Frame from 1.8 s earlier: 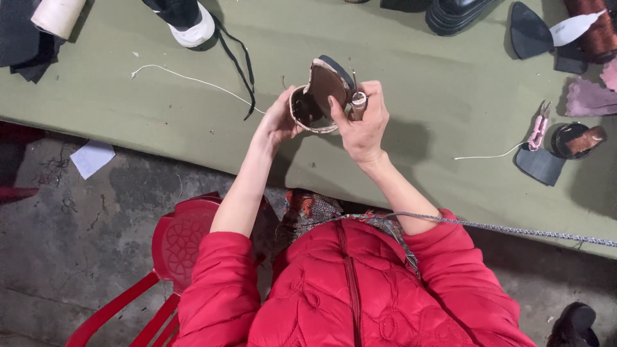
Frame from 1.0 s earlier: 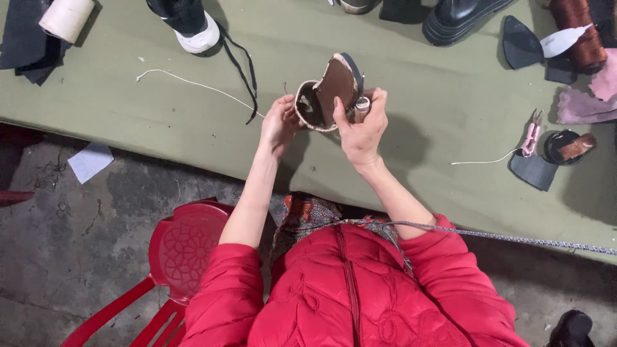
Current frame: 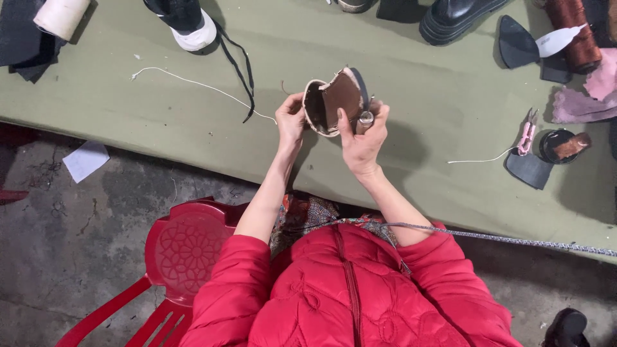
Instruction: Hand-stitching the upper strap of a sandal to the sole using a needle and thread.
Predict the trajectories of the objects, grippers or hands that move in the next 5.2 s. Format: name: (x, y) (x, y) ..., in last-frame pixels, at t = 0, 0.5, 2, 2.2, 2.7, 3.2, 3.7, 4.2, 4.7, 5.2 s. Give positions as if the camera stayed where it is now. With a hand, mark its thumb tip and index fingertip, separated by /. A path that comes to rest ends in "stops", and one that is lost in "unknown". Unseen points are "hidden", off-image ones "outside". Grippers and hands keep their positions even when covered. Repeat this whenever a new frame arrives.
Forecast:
slide sandal with beige strap: (335, 102) (335, 104) (333, 104) (328, 107) (336, 105) (339, 112) (343, 109) (329, 104) (323, 114) (323, 117)
wooden-handled stitching awl: (365, 120) (363, 121) (364, 122) (358, 125) (370, 121) (375, 128) (385, 130) (427, 102) (408, 119) (408, 119)
left hand: (315, 99)/(309, 93) (319, 102)/(317, 97) (290, 95)/(309, 105) (293, 103)/(300, 105) (303, 122)/(301, 118) (280, 105)/(288, 99) (292, 87)/(291, 80) (306, 116)/(297, 115) (301, 126)/(306, 134) (303, 128)/(301, 129)
right hand: (340, 111)/(361, 113) (339, 115)/(359, 117) (339, 112)/(361, 113) (337, 114)/(357, 119) (346, 114)/(367, 116) (350, 121)/(370, 121) (361, 122)/(375, 118) (401, 116)/(421, 94) (319, 126)/(319, 125) (320, 127)/(324, 128)

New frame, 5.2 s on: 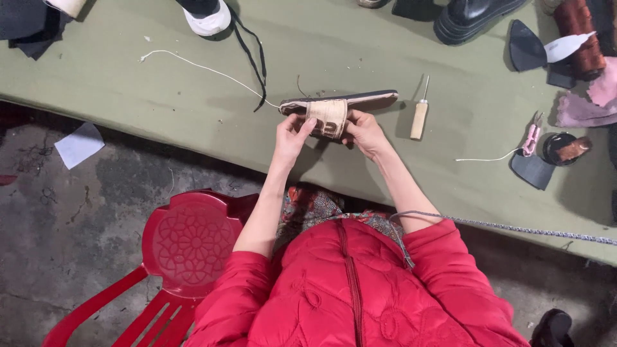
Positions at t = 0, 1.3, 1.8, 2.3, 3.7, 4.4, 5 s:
slide sandal with beige strap: (336, 109) (344, 113) (347, 108) (345, 112) (348, 100) stops
wooden-handled stitching awl: (420, 114) (420, 114) (420, 114) (420, 114) (422, 102) (390, 140) (358, 130)
left hand: (316, 119)/(313, 120) (318, 114)/(316, 119) (332, 117)/(334, 122) (324, 112)/(326, 120) (320, 87)/(318, 88) (314, 91)/(312, 93) (309, 108)/(305, 112)
right hand: (332, 119)/(336, 120) (361, 117)/(356, 121) (333, 113)/(336, 105) (349, 87)/(349, 85) (411, 101)/(420, 96) (390, 150)/(389, 144) (355, 137)/(354, 130)

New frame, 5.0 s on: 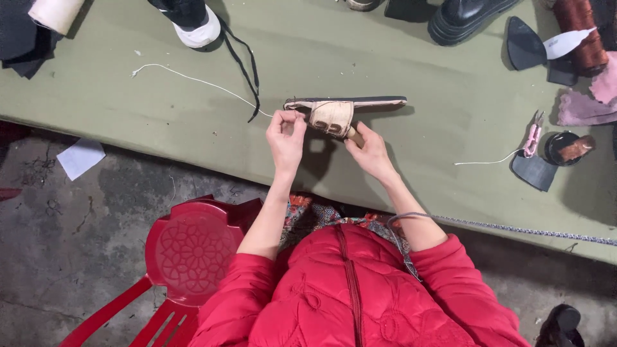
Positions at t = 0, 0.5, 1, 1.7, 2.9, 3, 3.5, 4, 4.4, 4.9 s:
slide sandal with beige strap: (340, 110) (339, 115) (339, 116) (339, 92) (341, 90) (341, 89) (337, 99) stops
wooden-handled stitching awl: (354, 136) (351, 139) (350, 141) (354, 123) (351, 121) (350, 121) (339, 128) (333, 128) stops
left hand: (302, 119)/(298, 123) (314, 105)/(314, 116) (309, 94)/(314, 113) (311, 90)/(317, 95) (305, 94)/(311, 94) (303, 97)/(309, 97) (304, 87)/(310, 88) (304, 91)/(307, 97) stops
right hand: (351, 143)/(350, 136) (348, 146)/(348, 140) (345, 147)/(348, 144) (352, 127)/(352, 122) (350, 129)/(351, 126) (350, 130)/(350, 127) (329, 133)/(336, 134) (329, 136)/(336, 129) (331, 132)/(339, 120) (331, 136)/(341, 121)

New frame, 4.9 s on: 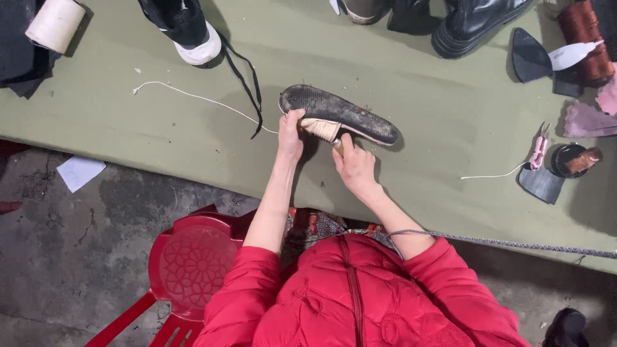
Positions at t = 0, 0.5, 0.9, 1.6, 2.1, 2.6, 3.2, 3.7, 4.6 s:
slide sandal with beige strap: (336, 115) (335, 113) (340, 116) (355, 119) (356, 122) (353, 119) (358, 113) (361, 114) (359, 123)
left hand: (304, 111)/(306, 113) (308, 100)/(312, 114) (313, 97)/(314, 113) (329, 98)/(329, 129) (328, 97)/(326, 122) (342, 86)/(335, 103) (329, 87)/(330, 112) (332, 88)/(332, 112) (333, 96)/(337, 119)
right hand: (335, 151)/(345, 135) (335, 149)/(342, 140) (334, 145)/(342, 148) (336, 149)/(339, 152) (336, 145)/(344, 165) (342, 133)/(337, 148) (352, 130)/(340, 145) stops

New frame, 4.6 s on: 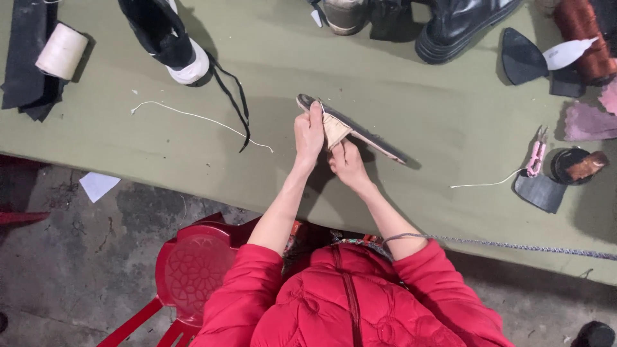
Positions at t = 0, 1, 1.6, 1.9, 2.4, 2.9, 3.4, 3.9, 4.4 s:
wooden-handled stitching awl: (333, 148) (337, 157) (337, 157) (337, 156) (338, 156) (337, 154) (343, 151) (348, 153) (349, 146)
left hand: (317, 106)/(322, 128) (323, 114)/(319, 108) (314, 95)/(314, 100) (310, 96)/(313, 101) (316, 91)/(315, 96) (328, 88)/(328, 92) (316, 98)/(317, 102) (310, 99)/(309, 99) (306, 81)/(298, 92)
right hand: (336, 139)/(330, 153) (338, 137)/(330, 147) (334, 140)/(333, 150) (335, 140)/(335, 152) (334, 139)/(333, 149) (338, 138)/(331, 144) (342, 131)/(339, 148) (345, 129)/(340, 146) (348, 128)/(343, 138)

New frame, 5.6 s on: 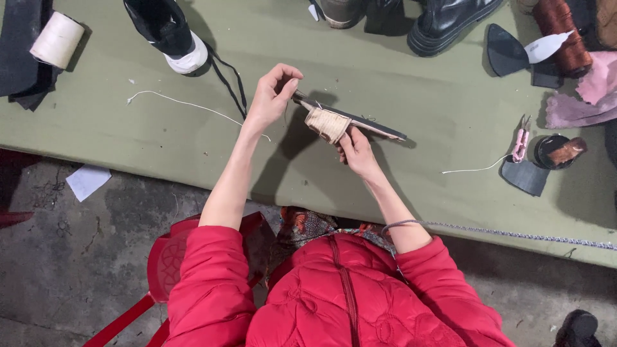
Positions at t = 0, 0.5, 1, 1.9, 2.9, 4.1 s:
slide sandal with beige strap: (343, 121) (344, 122) (349, 115) (352, 106) (349, 109) (349, 113)
wooden-handled stitching awl: (341, 148) (342, 150) (349, 144) (354, 126) (355, 131) (351, 134)
left hand: (294, 80)/(300, 78) (284, 73)/(286, 64) (307, 109)/(317, 89) (320, 90)/(312, 89) (307, 106)/(313, 94) (308, 97)/(311, 92)
right hand: (342, 131)/(338, 140) (342, 130)/(338, 140) (351, 121)/(342, 133) (355, 122)/(352, 108) (352, 130)/(354, 122) (345, 123)/(337, 122)

